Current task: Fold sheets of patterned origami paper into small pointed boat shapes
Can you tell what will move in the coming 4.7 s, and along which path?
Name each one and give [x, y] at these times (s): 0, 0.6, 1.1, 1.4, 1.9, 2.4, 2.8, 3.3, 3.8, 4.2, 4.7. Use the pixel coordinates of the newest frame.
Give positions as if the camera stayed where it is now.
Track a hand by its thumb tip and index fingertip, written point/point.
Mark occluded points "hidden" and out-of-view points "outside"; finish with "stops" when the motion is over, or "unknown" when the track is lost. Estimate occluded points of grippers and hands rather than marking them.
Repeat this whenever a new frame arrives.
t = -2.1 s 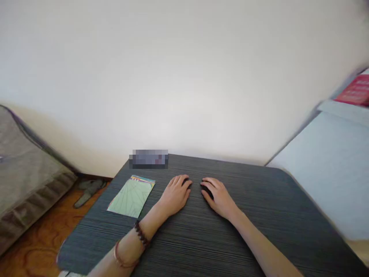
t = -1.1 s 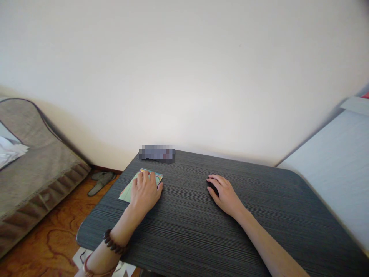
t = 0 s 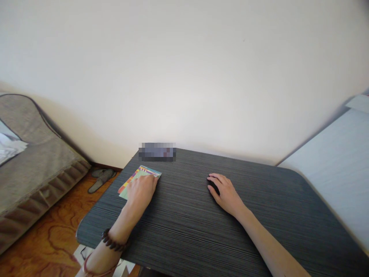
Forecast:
light green patterned origami sheet: [136, 178] [138, 176] [144, 171] [175, 166] [209, 177] [211, 182] [212, 184] [213, 181] stops
left hand: [156, 177]/[152, 185] [159, 176]/[153, 181] [158, 175]/[153, 177] [168, 168]/[167, 165] [197, 164]/[197, 162] [201, 176]/[199, 176] stops
right hand: [211, 187]/[207, 180] [212, 187]/[207, 179] [212, 187]/[207, 179] [212, 186]/[208, 179] [216, 181]/[214, 173] [215, 183]/[218, 188] [217, 185]/[212, 183] [223, 187]/[211, 178] [215, 182]/[212, 181] stops

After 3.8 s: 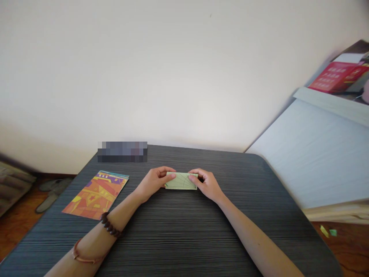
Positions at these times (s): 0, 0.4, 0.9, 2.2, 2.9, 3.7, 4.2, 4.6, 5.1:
light green patterned origami sheet: [182, 182] [181, 181] [181, 181] [180, 182] [181, 186] [182, 187] [182, 188] stops
left hand: [176, 175]/[176, 174] [176, 175]/[176, 174] [176, 175]/[176, 174] [175, 173]/[175, 173] [176, 176]/[176, 177] [177, 179]/[178, 181] [179, 181]/[180, 183] [181, 182]/[181, 184] [176, 183]/[179, 185]
right hand: [190, 177]/[188, 176] [190, 178]/[187, 175] [190, 178]/[187, 175] [189, 180]/[187, 176] [187, 181]/[186, 178] [188, 181]/[187, 182] [188, 182]/[185, 183] stops

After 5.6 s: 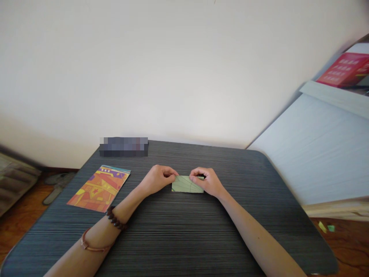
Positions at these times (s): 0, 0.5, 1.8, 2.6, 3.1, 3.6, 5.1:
left hand: [173, 177]/[178, 178] [180, 177]/[181, 179] [178, 175]/[178, 179] [175, 178]/[181, 179] [180, 178]/[180, 180] [182, 178]/[184, 180] [171, 180]/[181, 179]

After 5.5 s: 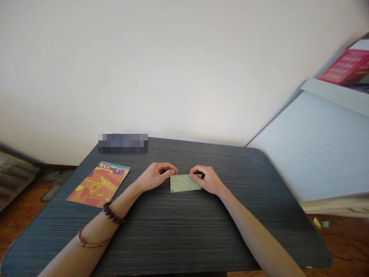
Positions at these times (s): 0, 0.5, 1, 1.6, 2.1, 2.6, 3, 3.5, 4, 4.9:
light green patterned origami sheet: [185, 183] [179, 181] [181, 176] [182, 175] [180, 176] [180, 177] [179, 177] [179, 178] [179, 178] [183, 177]
right hand: [191, 175]/[191, 177] [192, 174]/[189, 176] [189, 173]/[190, 174] [190, 173]/[191, 168] [190, 175]/[184, 170] [190, 177]/[181, 171] [191, 179]/[182, 172] [190, 179]/[181, 173] [189, 180]/[181, 174] [194, 181]/[185, 174]

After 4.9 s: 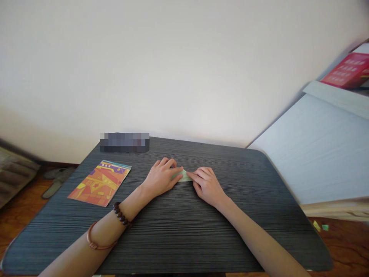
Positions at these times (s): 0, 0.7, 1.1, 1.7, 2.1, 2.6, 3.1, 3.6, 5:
light green patterned origami sheet: [184, 177] [185, 176] [184, 176] [185, 176] [185, 177] [185, 172] [187, 170] stops
left hand: [181, 175]/[184, 169] [183, 174]/[183, 169] [184, 175]/[184, 169] [183, 175]/[183, 169] [180, 173]/[182, 169] [180, 175]/[183, 167] [182, 185]/[185, 175] [185, 179]/[184, 176] [184, 176]/[184, 177]
right hand: [195, 181]/[186, 174] [199, 181]/[192, 180] [192, 177]/[186, 173] [197, 182]/[191, 177] [197, 182]/[192, 175] [184, 193]/[185, 176] [193, 179]/[190, 178] [191, 182]/[189, 180] [195, 174]/[197, 176]

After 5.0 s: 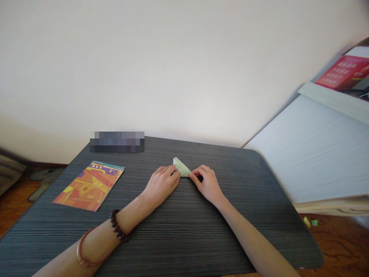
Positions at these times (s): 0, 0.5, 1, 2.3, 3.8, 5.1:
left hand: [179, 178]/[179, 178] [178, 180]/[184, 176] [178, 180]/[184, 175] [177, 180]/[183, 176] [177, 182]/[185, 178] [174, 184]/[180, 182]
right hand: [191, 175]/[192, 177] [190, 174]/[194, 178] [191, 175]/[194, 178] [190, 176]/[193, 178] [194, 178]/[194, 174] [198, 178]/[193, 174]

